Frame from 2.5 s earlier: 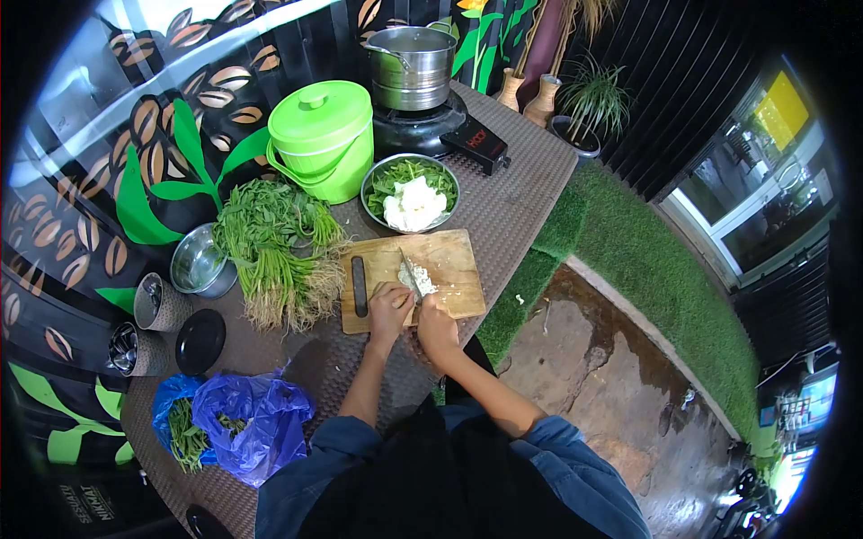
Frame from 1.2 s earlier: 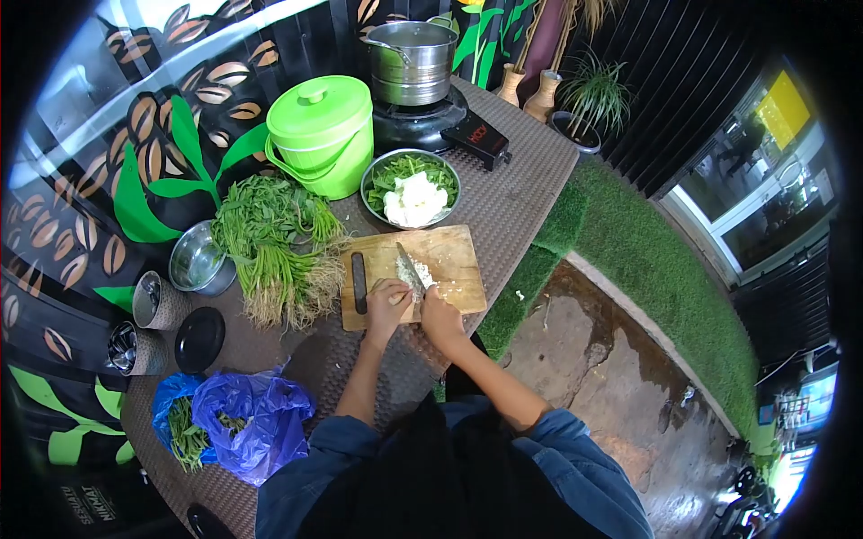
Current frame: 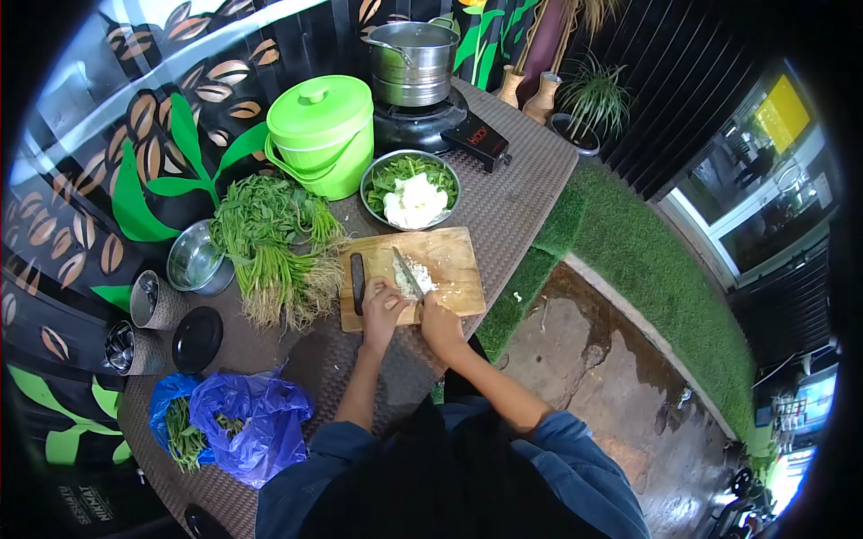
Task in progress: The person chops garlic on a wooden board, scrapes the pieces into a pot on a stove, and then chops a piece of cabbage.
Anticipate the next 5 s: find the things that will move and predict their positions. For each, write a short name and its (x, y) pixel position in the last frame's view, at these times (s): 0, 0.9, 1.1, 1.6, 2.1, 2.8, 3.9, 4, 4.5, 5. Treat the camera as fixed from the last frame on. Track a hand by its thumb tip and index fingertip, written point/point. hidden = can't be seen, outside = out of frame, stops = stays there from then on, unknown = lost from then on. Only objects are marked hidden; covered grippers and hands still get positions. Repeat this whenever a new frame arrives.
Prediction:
black-handled kitchen knife: (415, 286) (411, 282) (412, 290) (410, 290) (412, 289) (443, 277) (430, 276) (429, 284) (423, 287) (420, 283)
left hand: (414, 297)/(406, 294) (408, 300)/(406, 295) (408, 300)/(406, 296) (408, 300)/(406, 297) (408, 300)/(407, 297) (415, 299)/(415, 293) (416, 291)/(415, 286) (413, 289)/(413, 284) (410, 284)/(408, 277) (405, 271)/(405, 265)
right hand: (421, 305)/(431, 301) (422, 303)/(427, 298) (423, 310)/(429, 304) (415, 308)/(426, 306) (417, 311)/(426, 307) (442, 290)/(451, 286) (437, 296)/(445, 287) (433, 301)/(441, 292) (428, 309)/(437, 306) (427, 308)/(435, 301)

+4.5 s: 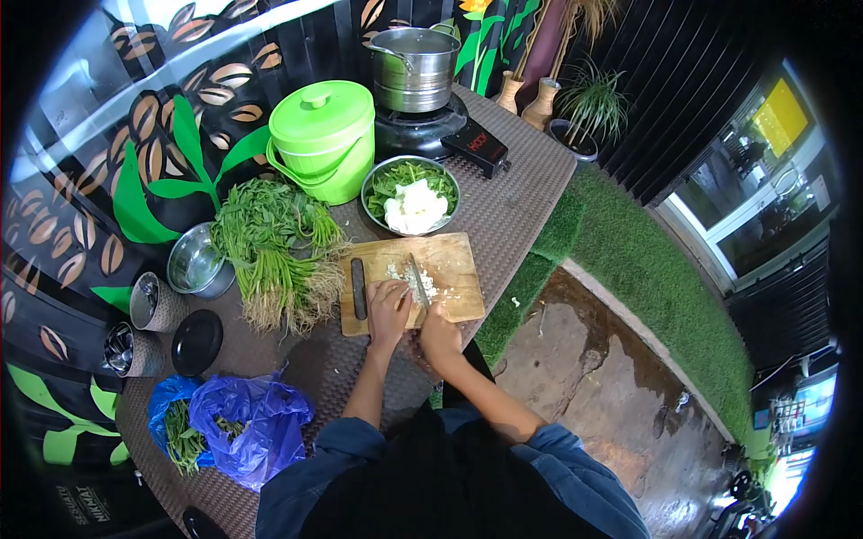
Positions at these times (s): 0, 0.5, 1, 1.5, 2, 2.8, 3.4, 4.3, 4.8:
right hand: (428, 314)/(437, 310) (427, 312)/(435, 305) (421, 310)/(432, 305) (423, 308)/(432, 305) (424, 306)/(434, 301) (424, 304)/(433, 296) (438, 294)/(445, 285) (436, 308)/(442, 303) (425, 316)/(435, 309)

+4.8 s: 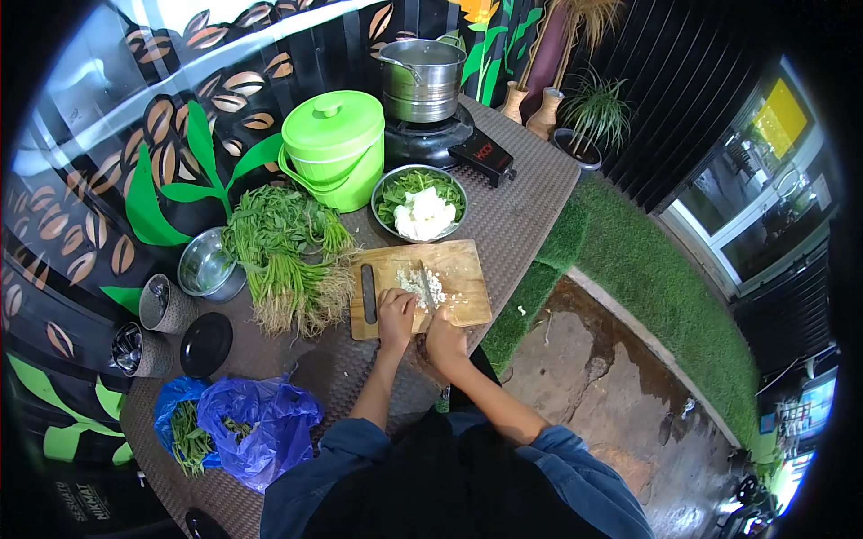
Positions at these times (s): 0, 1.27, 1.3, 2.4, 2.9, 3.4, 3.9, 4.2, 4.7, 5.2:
black-handled kitchen knife: (429, 298) (423, 295) (423, 292) (459, 316) (465, 313) (455, 308) (456, 310) (467, 317) (482, 314) (467, 315)
left hand: (416, 295)/(414, 292) (412, 295)/(413, 290) (411, 295)/(412, 290) (434, 278)/(411, 262) (422, 276)/(416, 272) (461, 298)/(422, 266) (455, 299)/(417, 263) (438, 283)/(403, 254) (429, 279)/(423, 278) (427, 287)/(424, 284)
right hand: (434, 320)/(443, 314) (428, 316)/(437, 308) (429, 313)/(438, 305) (476, 304)/(469, 334) (477, 318)/(476, 332) (466, 332)/(477, 320) (469, 336)/(477, 320) (478, 341)/(488, 327) (491, 342)/(503, 337) (477, 343)/(488, 334)

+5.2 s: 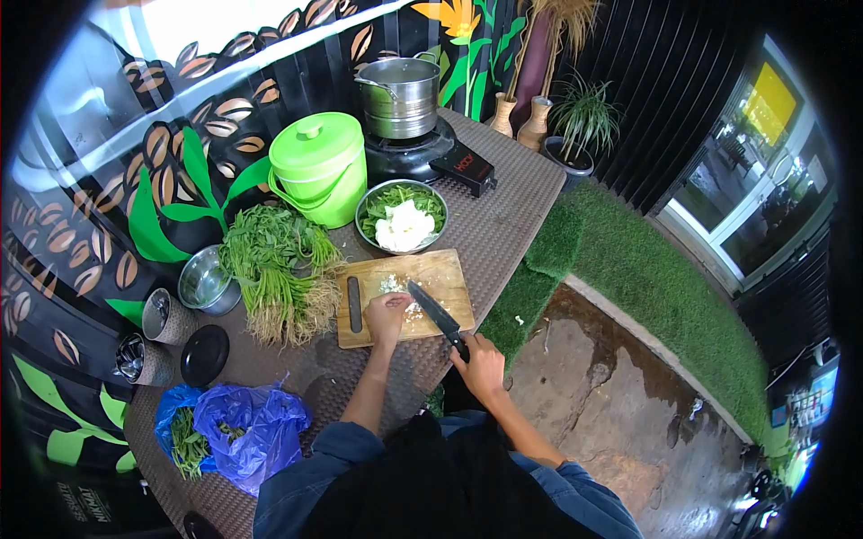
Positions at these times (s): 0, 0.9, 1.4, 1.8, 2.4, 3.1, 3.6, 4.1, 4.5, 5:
black-handled kitchen knife: (444, 321) (436, 327) (439, 322) (448, 321) (440, 324) (456, 310) (442, 306) (431, 306) (429, 305) (425, 301)
left hand: (408, 295)/(405, 293) (398, 285)/(402, 283) (397, 287)/(400, 283) (393, 286)/(398, 280) (395, 270)/(405, 263) (396, 284)/(393, 280) (386, 301)/(383, 291) (391, 298)/(391, 292) (393, 300)/(393, 294) (399, 307)/(399, 300)
right hand: (455, 347)/(466, 338) (450, 353)/(460, 345) (452, 348)/(463, 343) (456, 348)/(466, 340) (452, 353)/(461, 345) (465, 336)/(474, 336) (445, 324)/(456, 325) (432, 324)/(445, 326) (435, 324)/(447, 324) (428, 324)/(440, 322)

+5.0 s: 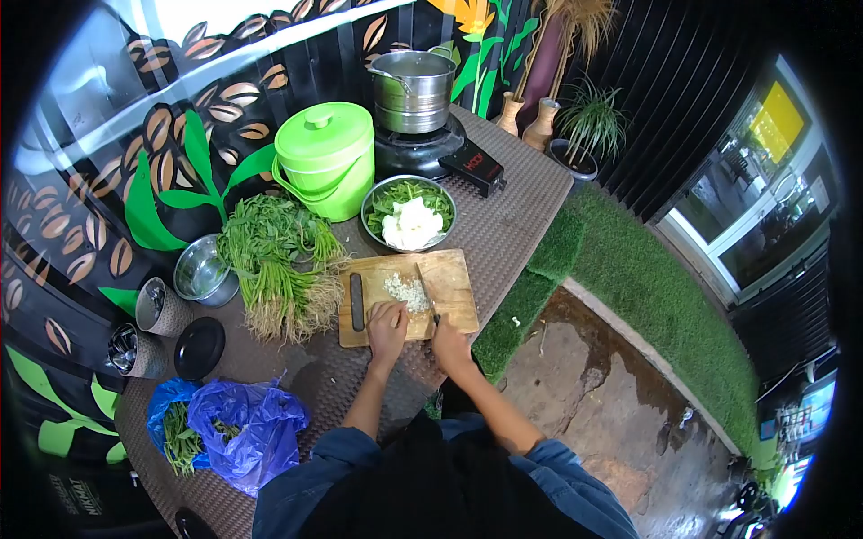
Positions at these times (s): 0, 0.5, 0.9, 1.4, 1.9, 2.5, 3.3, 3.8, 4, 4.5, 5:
black-handled kitchen knife: (430, 302) (430, 302) (427, 301) (424, 306) (421, 300) (417, 307) (414, 304) (412, 300) (423, 299) (430, 312) (444, 327)
left hand: (404, 307)/(405, 300) (401, 305)/(400, 297) (395, 307)/(396, 300) (397, 308)/(399, 301) (398, 306)/(396, 302) (409, 323)/(403, 315) (387, 290)/(382, 280) (398, 296)/(394, 290) (407, 303)/(398, 289) (427, 305)/(393, 269) (413, 279)/(397, 269)
right hand: (433, 325)/(445, 324) (432, 321)/(443, 321) (428, 323)/(439, 320) (424, 329)/(437, 327) (426, 325)/(435, 322) (420, 333)/(431, 327) (420, 329)/(432, 324) (414, 321)/(427, 321) (430, 312)/(434, 317) (442, 326)/(447, 342) (457, 342)/(463, 356)

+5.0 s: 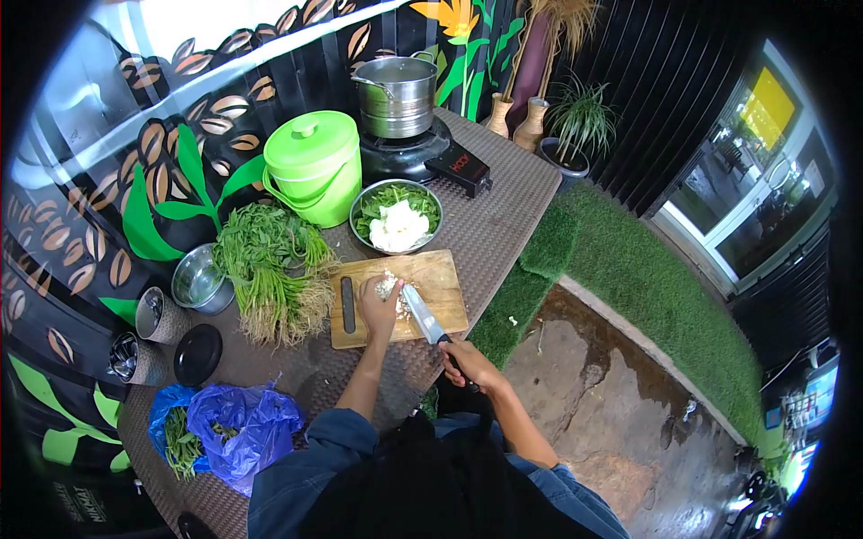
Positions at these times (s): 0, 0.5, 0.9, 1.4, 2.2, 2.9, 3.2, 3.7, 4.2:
black-handled kitchen knife: (430, 325) (438, 316) (434, 321) (443, 329) (436, 321) (453, 289) (462, 304) (507, 232) (469, 32)
wooden cutting board: (398, 298) (398, 298) (398, 298) (398, 298) (398, 298) (398, 303) (410, 313) (434, 259) (401, 66)
chopped garlic: (395, 292) (403, 296) (403, 296) (392, 288) (395, 294) (400, 300) (414, 310) (446, 242) (411, 43)
left hand: (401, 280)/(385, 271) (400, 290)/(397, 283) (448, 310)/(397, 267) (409, 285)/(374, 264) (398, 296)/(395, 292) (380, 290)/(356, 296) (390, 294)/(380, 303) (393, 235)/(408, 236) (333, 27)/(364, 56)
right hand: (443, 339)/(450, 353) (444, 337)/(458, 336) (447, 341)/(457, 330) (455, 352)/(468, 343) (449, 346)/(461, 337) (456, 302)/(465, 307) (468, 319)/(474, 326) (518, 249)/(521, 259) (477, 37)/(478, 48)

